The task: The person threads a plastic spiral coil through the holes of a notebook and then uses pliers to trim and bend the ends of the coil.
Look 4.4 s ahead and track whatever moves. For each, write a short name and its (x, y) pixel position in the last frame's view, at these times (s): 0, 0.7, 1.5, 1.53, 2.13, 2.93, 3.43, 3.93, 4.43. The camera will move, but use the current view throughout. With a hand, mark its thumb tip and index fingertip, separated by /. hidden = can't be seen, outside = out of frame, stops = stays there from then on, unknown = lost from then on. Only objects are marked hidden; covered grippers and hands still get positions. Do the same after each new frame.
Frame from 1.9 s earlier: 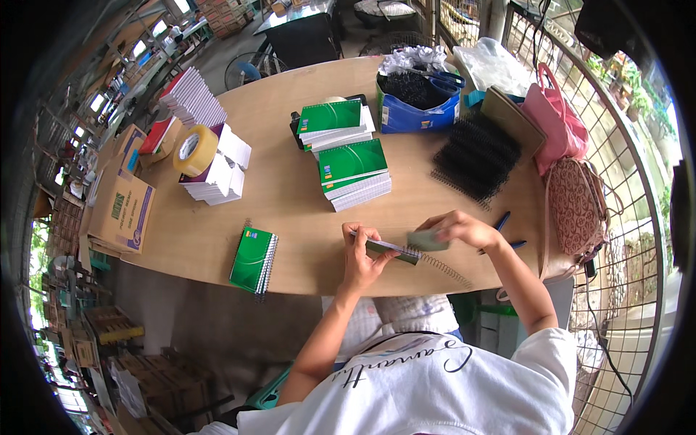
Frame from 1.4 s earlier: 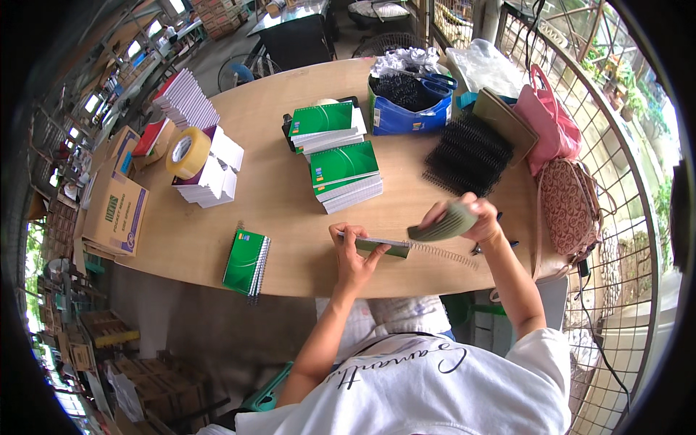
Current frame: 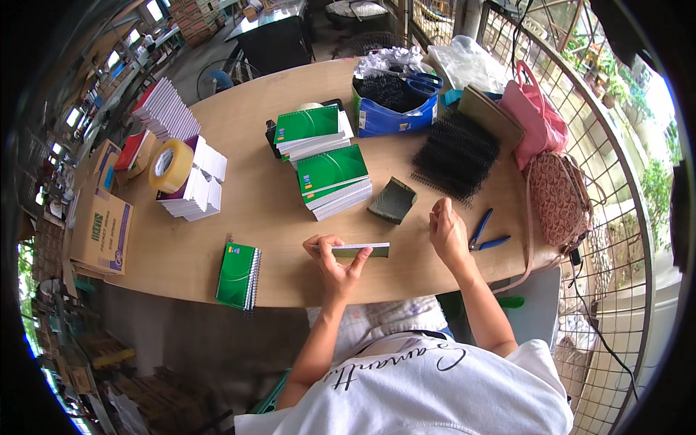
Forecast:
green notebook: (357, 250) (365, 244) (358, 246) (358, 247) (360, 248) (364, 251) (367, 253) (370, 256) (372, 259)
dark green rubber pad: (393, 200) (393, 200) (393, 200) (393, 200) (393, 200) (404, 231) (387, 228) (375, 238) (370, 230)
black spiral coil: (442, 217) (424, 235) (417, 240) (417, 241) (415, 244) (425, 252) (410, 250) (393, 256) (383, 257)
left hand: (373, 249)/(340, 243) (384, 242)/(350, 237) (377, 245)/(343, 241) (377, 245)/(343, 241) (379, 248)/(345, 242) (371, 252)/(347, 243) (364, 251)/(350, 244) (345, 249)/(340, 241) (343, 249)/(327, 235)
right hand: (430, 218)/(436, 209) (406, 238)/(404, 232) (399, 247)/(395, 240) (398, 248)/(396, 239) (387, 255)/(390, 241) (416, 244)/(398, 241) (401, 242)/(388, 239) (395, 242)/(380, 238) (381, 243)/(373, 239)

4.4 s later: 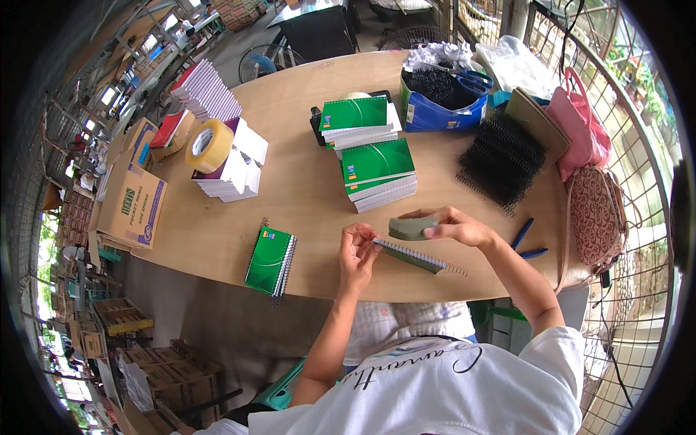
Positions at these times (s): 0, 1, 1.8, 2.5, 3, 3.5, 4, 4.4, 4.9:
green notebook: (410, 257) (403, 262) (264, 256) stops
green notebook: (376, 161) (376, 161) (376, 161) (376, 161) (376, 161) (363, 166) (384, 233) (394, 238) (393, 238)
dark green rubber pad: (412, 227) (400, 232) (400, 232) (400, 232) (397, 239) (480, 249) (489, 258) stops
blue-handled pliers: (524, 244) (427, 209) (477, 231) (520, 236) stops
black spiral coil: (422, 257) (411, 248) (282, 260) stops
black spiral coil: hidden hidden hidden hidden hidden hidden (471, 183) (464, 226) (456, 231)
left hand: (382, 244)/(367, 227) (379, 247)/(343, 210) (248, 273)/(238, 261) (242, 248)/(246, 232) (242, 234)/(226, 213) (341, 169)/(331, 162) (368, 246)/(369, 225) (389, 237)/(384, 231) (388, 237)/(382, 232)
right hand: (421, 241)/(412, 237) (429, 239)/(415, 224) (482, 233)/(483, 217) (307, 251)/(325, 237) (386, 268)/(382, 229) (466, 265)/(467, 233) (474, 176)/(469, 166) (442, 228)/(437, 221) (433, 238)/(431, 230)

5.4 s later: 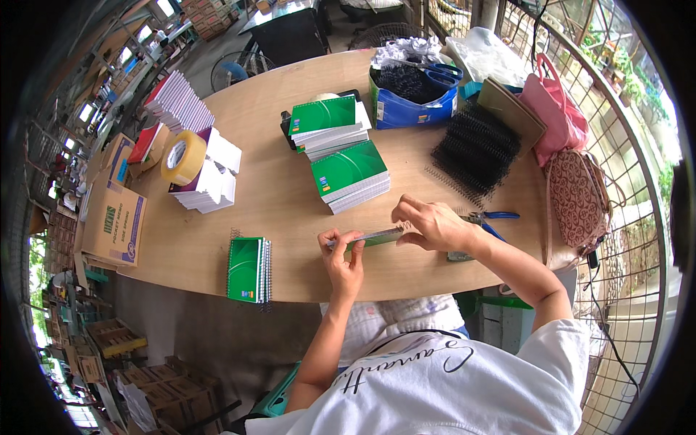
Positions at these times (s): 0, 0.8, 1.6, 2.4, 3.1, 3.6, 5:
green notebook: (370, 238) (369, 237) (371, 244) (388, 247) (400, 240) (400, 247) (382, 258)
dark green rubber pad: (459, 254) (459, 254) (436, 210) (413, 230) (400, 220) (394, 226) (378, 227)
blue-handled pliers: (489, 222) (489, 222) (489, 222) (489, 222) (489, 222) (489, 222) (371, 213)
black spiral coil: (434, 223) (430, 227) (432, 240) (432, 247) (414, 238) (409, 246) (388, 243)
left hand: (365, 240)/(358, 237) (375, 238)/(359, 235) (382, 248)/(357, 238) (401, 249)/(370, 235) (369, 238)/(359, 231) (371, 238)/(357, 218) (358, 240)/(322, 208)
right hand: (402, 239)/(402, 224) (398, 239)/(393, 223) (445, 217)/(434, 210) (415, 225)/(402, 228) (398, 230)/(398, 225) (394, 221)/(390, 226) (404, 229)/(381, 214)

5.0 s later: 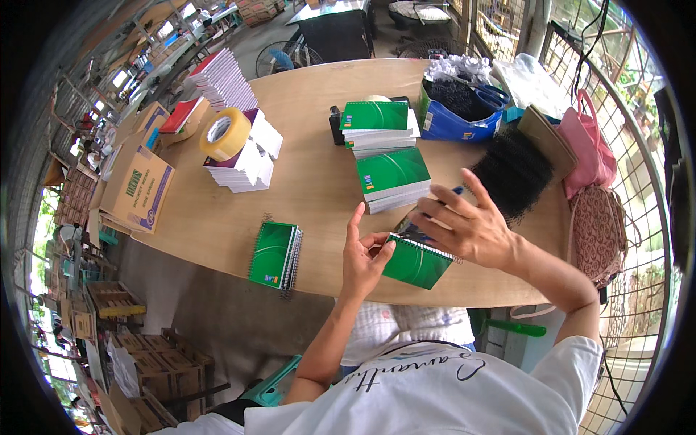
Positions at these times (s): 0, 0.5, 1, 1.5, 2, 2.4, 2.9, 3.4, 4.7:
green notebook: (415, 262) (368, 275) (279, 262) (273, 254) stops
green notebook: (393, 171) (393, 171) (393, 171) (393, 171) (396, 168) (395, 165) (396, 164) (396, 224) (398, 245)
dark green rubber pad: (414, 229) (414, 229) (414, 229) (437, 236) (504, 239) (513, 237) stops
blue-handled pliers: (430, 213) (439, 225) (502, 264) (545, 249) stops
black spiral coil: (424, 248) (375, 269) (265, 255) (259, 247) stops
black spiral coil: hidden hidden hidden hidden hidden hidden hidden (480, 187) (456, 226)
left hand: (393, 242)/(362, 206) (342, 241)/(347, 236) (288, 228)/(293, 227) (383, 190)/(388, 170) (377, 191)/(386, 178) (375, 186)/(381, 174) (372, 183)/(374, 171) (363, 228)/(368, 208) (391, 243)/(381, 239)
right hand: (441, 238)/(422, 219) (453, 241)/(454, 220) (502, 271)/(505, 246) (450, 263)/(436, 245) (497, 260)/(501, 228) (431, 152)/(433, 148) (416, 143)/(419, 147) (470, 193)/(475, 181) (445, 244)/(447, 243)

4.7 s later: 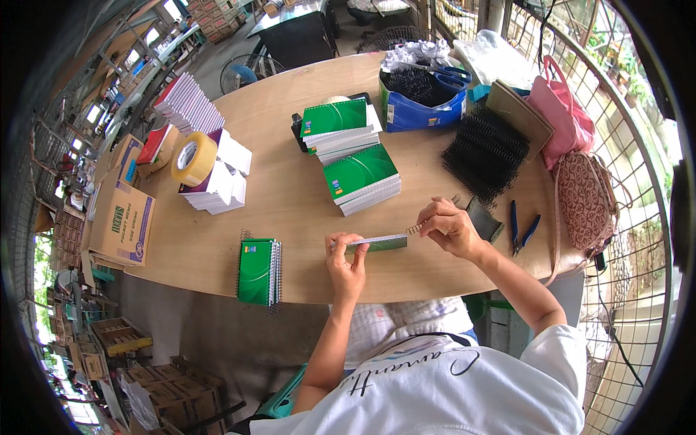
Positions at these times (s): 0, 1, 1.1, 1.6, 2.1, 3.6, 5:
green notebook: (375, 244) (374, 244) (368, 241) (367, 241) (367, 243) (359, 250) (397, 255)
dark green rubber pad: (484, 221) (484, 221) (484, 221) (484, 221) (484, 221) (484, 221) (419, 242)
black spiral coil: (433, 216) (424, 218) (420, 218) (423, 224) (422, 225) (416, 237) (445, 261)
left hand: (369, 242)/(359, 239) (362, 242)/(353, 241) (360, 241)/(351, 240) (359, 241)/(350, 240) (358, 243)/(349, 242) (362, 252)/(340, 249) (409, 258)/(378, 242)
right hand: (424, 235)/(425, 235) (414, 236)/(412, 230) (410, 237)/(408, 229) (405, 233)/(400, 224) (403, 234)/(399, 228) (421, 226)/(410, 199) (436, 246)/(417, 237)

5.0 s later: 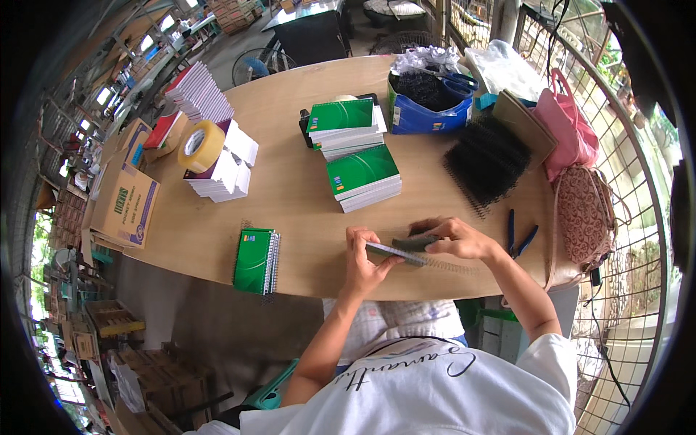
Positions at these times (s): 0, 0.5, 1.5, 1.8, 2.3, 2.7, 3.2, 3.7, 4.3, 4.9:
green notebook: (394, 254) (396, 255) (404, 258) (404, 258) (408, 257) (412, 255) (389, 264) (379, 268) (372, 271) (357, 256)
dark green rubber pad: (415, 241) (418, 225) (413, 234) (406, 243) (403, 234) (397, 236) (424, 257) stops
blue-handled pliers: (518, 237) (518, 237) (518, 237) (518, 237) (518, 237) (518, 237) (515, 244) (464, 227) (377, 226) (388, 223)
black spiral coil: (440, 264) (423, 259) (422, 263) (416, 261) (419, 258) (420, 253) (398, 252) (388, 254) (385, 257) (355, 235)
left hand: (405, 259)/(376, 241) (383, 252)/(361, 232) (380, 244)/(374, 234) (383, 247)/(375, 237) (379, 248)/(371, 234) (379, 245)/(366, 227) (362, 249)/(341, 214) (356, 246)/(319, 208) (350, 249)/(307, 211) (319, 250)/(308, 224)
right hand: (432, 248)/(414, 238) (423, 242)/(410, 236) (441, 231)/(415, 233) (433, 246)/(419, 244) (428, 241)/(409, 243) (414, 243)/(398, 234) (525, 257)/(519, 241) (468, 238)/(464, 208) (394, 223)/(381, 207) (402, 240)/(399, 206)

